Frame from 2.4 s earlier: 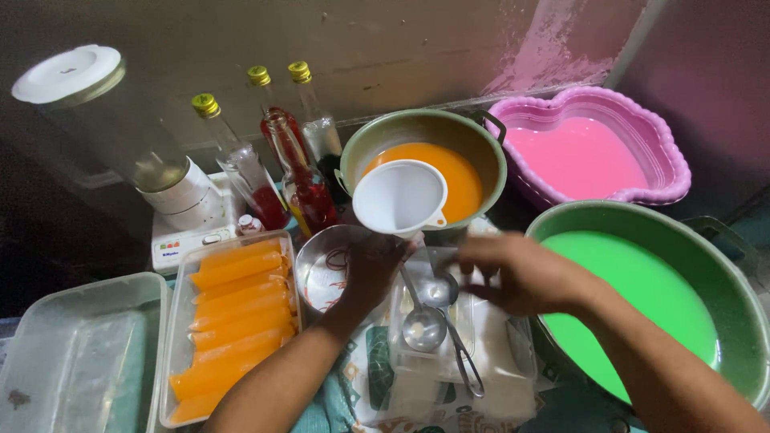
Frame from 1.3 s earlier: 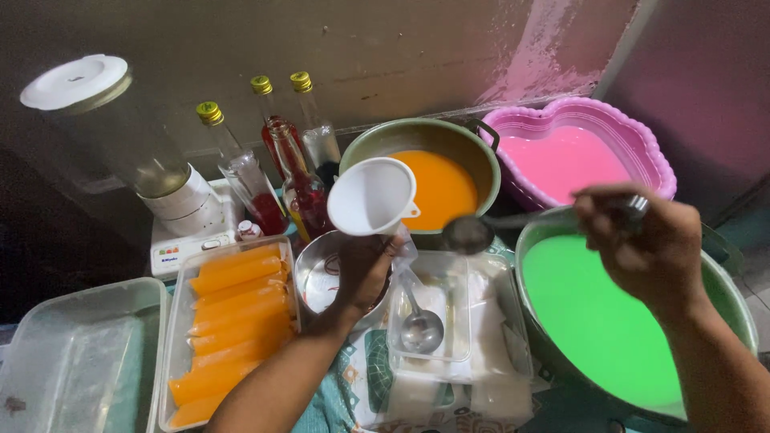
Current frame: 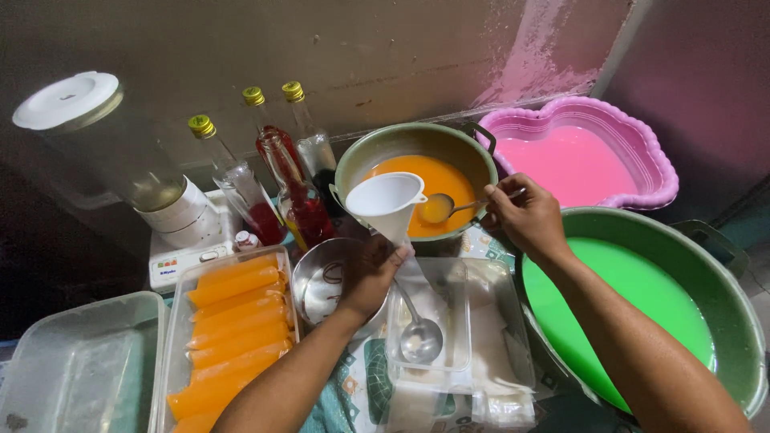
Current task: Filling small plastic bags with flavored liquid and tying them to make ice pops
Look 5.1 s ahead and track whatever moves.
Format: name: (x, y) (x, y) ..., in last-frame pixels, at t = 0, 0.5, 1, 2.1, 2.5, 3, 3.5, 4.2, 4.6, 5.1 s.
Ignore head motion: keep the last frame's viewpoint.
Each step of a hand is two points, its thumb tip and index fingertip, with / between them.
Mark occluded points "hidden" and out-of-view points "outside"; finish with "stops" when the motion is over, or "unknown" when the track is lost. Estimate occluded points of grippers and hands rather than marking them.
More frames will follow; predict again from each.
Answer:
white plastic funnel: (386, 204) (414, 218) (407, 215) (387, 207) (392, 205) (432, 229) (396, 214) (377, 206) (383, 202) (387, 202)
metal ladle with loop handle: (464, 207) (476, 178) (452, 181) (458, 201) (462, 208) (471, 181) (448, 182) (452, 159) (463, 195) (462, 212)
narrow plastic ice pop bag: (408, 267) (418, 279) (415, 264) (406, 273) (410, 275) (424, 295) (410, 268) (406, 267) (407, 271) (407, 274)
left hand: (411, 244)/(404, 250) (423, 267)/(414, 268) (414, 254)/(402, 264) (416, 244)/(398, 261) (421, 251)/(413, 260) (441, 281)/(433, 278) (420, 238)/(406, 250) (408, 239)/(397, 259) stops
right hand: (484, 190)/(489, 192) (517, 155)/(521, 164) (523, 170)/(527, 172) (476, 200)/(479, 198) (490, 185)/(495, 193) (526, 154)/(529, 163) (522, 174)/(527, 176) (535, 177)/(537, 169) (485, 191)/(492, 192) (475, 199)/(483, 202)

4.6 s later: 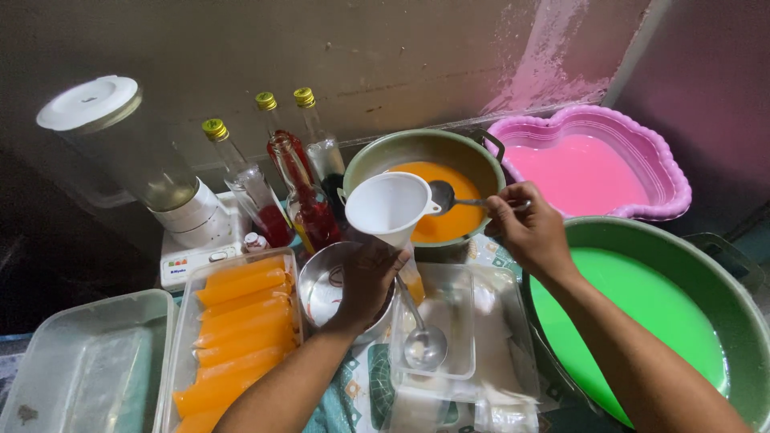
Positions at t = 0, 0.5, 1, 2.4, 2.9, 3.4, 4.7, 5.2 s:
white plastic funnel: (389, 208) (392, 208) (422, 224) (379, 209) (384, 210) (395, 210) (389, 214) (385, 209)
metal ladle with loop handle: (469, 202) (468, 219) (483, 181) (470, 154) (469, 214) (485, 196) (457, 178) (460, 171)
narrow plastic ice pop bag: (411, 278) (412, 280) (424, 292) (411, 275) (412, 276) (416, 282) (413, 273) (414, 272)
left hand: (412, 248)/(399, 259) (412, 250)/(401, 259) (438, 276)/(429, 278) (415, 243)/(399, 265) (415, 245)/(397, 264) (426, 255)/(411, 269) (410, 253)/(407, 249) (416, 246)/(400, 264)
right hand: (492, 199)/(499, 200) (481, 207)/(489, 209) (536, 159)/(541, 167) (559, 178)/(554, 172) (482, 210)/(487, 209) (523, 175)/(525, 182) (539, 192)/(540, 185) (551, 190)/(551, 183)

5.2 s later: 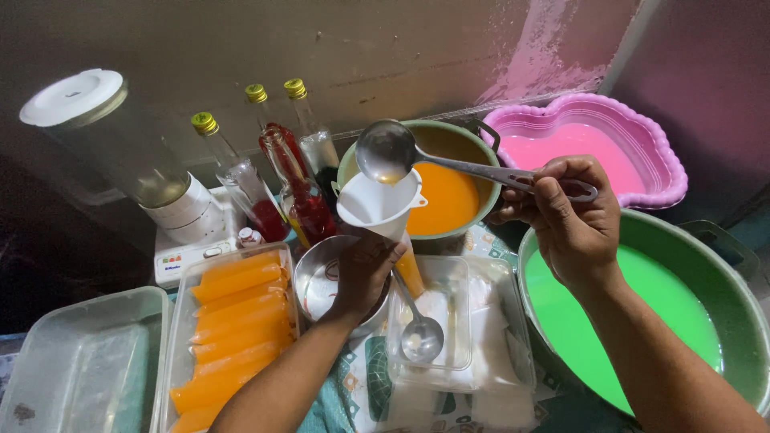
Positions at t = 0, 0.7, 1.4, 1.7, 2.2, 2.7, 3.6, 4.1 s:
white plastic funnel: (379, 204) (377, 207) (378, 200) (378, 200) (379, 200) (376, 200) (387, 204) (418, 206)
metal ladle with loop handle: (455, 165) (447, 177) (475, 156) (481, 178) (478, 184) (464, 269) (432, 340) (418, 331)
left hand: (411, 241)/(395, 260) (407, 240)/(391, 258) (409, 240)/(392, 262) (407, 236)/(395, 253) (407, 240)/(390, 260) (401, 246)/(395, 251) (413, 243)/(403, 254) (414, 255)/(410, 250)
right hand: (547, 184)/(547, 176) (550, 202)/(538, 198) (564, 188)/(555, 180) (531, 185)/(535, 184) (509, 187)/(519, 189) (457, 268)/(483, 261) (417, 335)/(404, 307) (452, 239)/(442, 226)

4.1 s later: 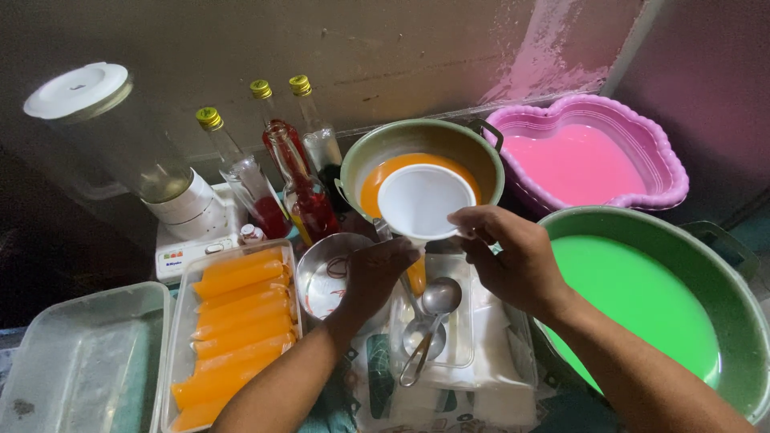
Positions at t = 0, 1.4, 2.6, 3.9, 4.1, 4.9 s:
white plastic funnel: (425, 203) (333, 267) (327, 270) stops
narrow plastic ice pop bag: (416, 272) (411, 282) (439, 271) (425, 272) (425, 261) (454, 253)
left hand: (419, 253)/(415, 248) (411, 257)/(409, 251) (437, 251)/(436, 238) (427, 236)/(439, 242) (423, 219)/(432, 233) (430, 193)/(442, 220)
right hand: (458, 237)/(449, 223) (370, 246)/(359, 220) (457, 249)/(448, 241) (447, 250)/(442, 229) (437, 267)/(447, 236) (463, 236)/(438, 226)

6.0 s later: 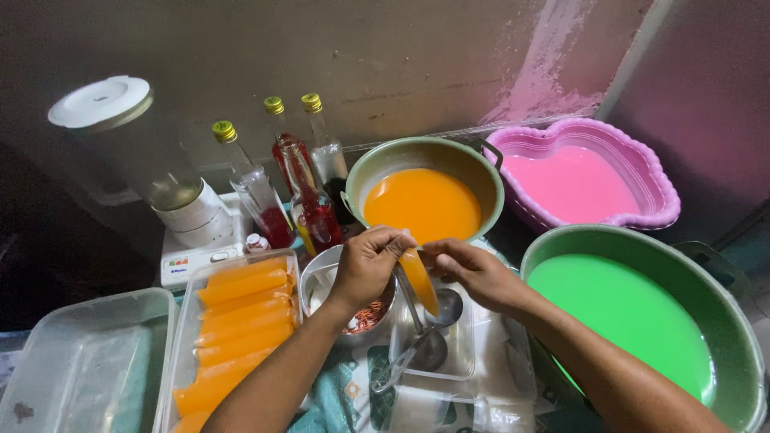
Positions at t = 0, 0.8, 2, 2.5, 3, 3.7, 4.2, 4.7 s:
narrow plastic ice pop bag: (419, 278) (406, 272) (411, 279) (410, 274) (426, 295) (434, 296) stops
small rubber band: hidden hidden hidden hidden (450, 256) (436, 264) stops
left hand: (411, 234)/(414, 244) (401, 245)/(402, 247) (403, 248)/(401, 250) (405, 248)/(403, 252) (423, 264)/(423, 264) (430, 275)/(435, 272) (430, 276)/(440, 275) (430, 270)/(433, 273)
right hand: (434, 257)/(420, 250) (359, 301)/(361, 299) (357, 283)/(360, 293) (365, 317)/(364, 315) (457, 254)/(464, 246) (446, 262)/(450, 254) (440, 274)/(438, 264) (443, 271)/(442, 267)

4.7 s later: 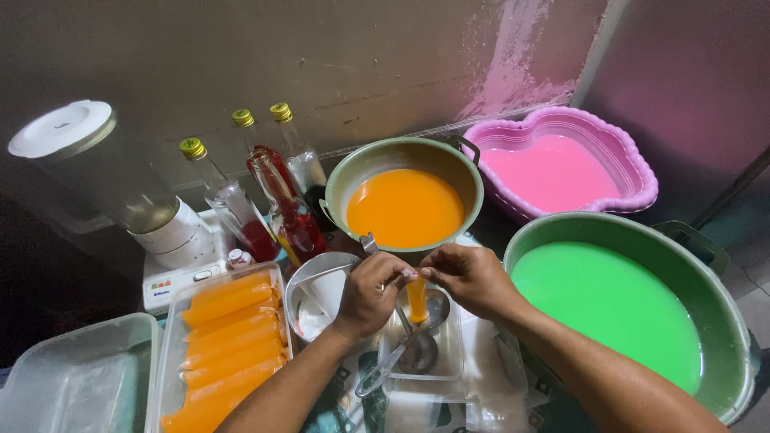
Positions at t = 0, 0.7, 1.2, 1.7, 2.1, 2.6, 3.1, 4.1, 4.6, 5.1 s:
narrow plastic ice pop bag: (416, 297) (406, 274) (554, 294) (451, 222) (553, 296) (516, 228) (443, 267) (431, 295) stops
small rubber band: (416, 271) (420, 266) (433, 250) (447, 232) (453, 235) (461, 239) (448, 238) (427, 267) (422, 266) hidden
left hand: (411, 271)/(414, 274) (395, 243)/(391, 252) (491, 261)/(475, 275) (433, 207)/(422, 210) (489, 222)/(482, 230) (474, 198)/(465, 205) (444, 230)/(437, 237) (424, 269)/(426, 274) (416, 255)/(421, 265) (430, 267)/(440, 273)
right hand: (425, 270)/(424, 266) (434, 271)/(436, 279) (456, 281)/(455, 268) (461, 246)/(454, 250) (474, 245)/(465, 232) (474, 256)/(464, 254) (460, 246)/(456, 244) (437, 271)/(450, 272) (428, 278)/(430, 276) (435, 270)/(439, 272)

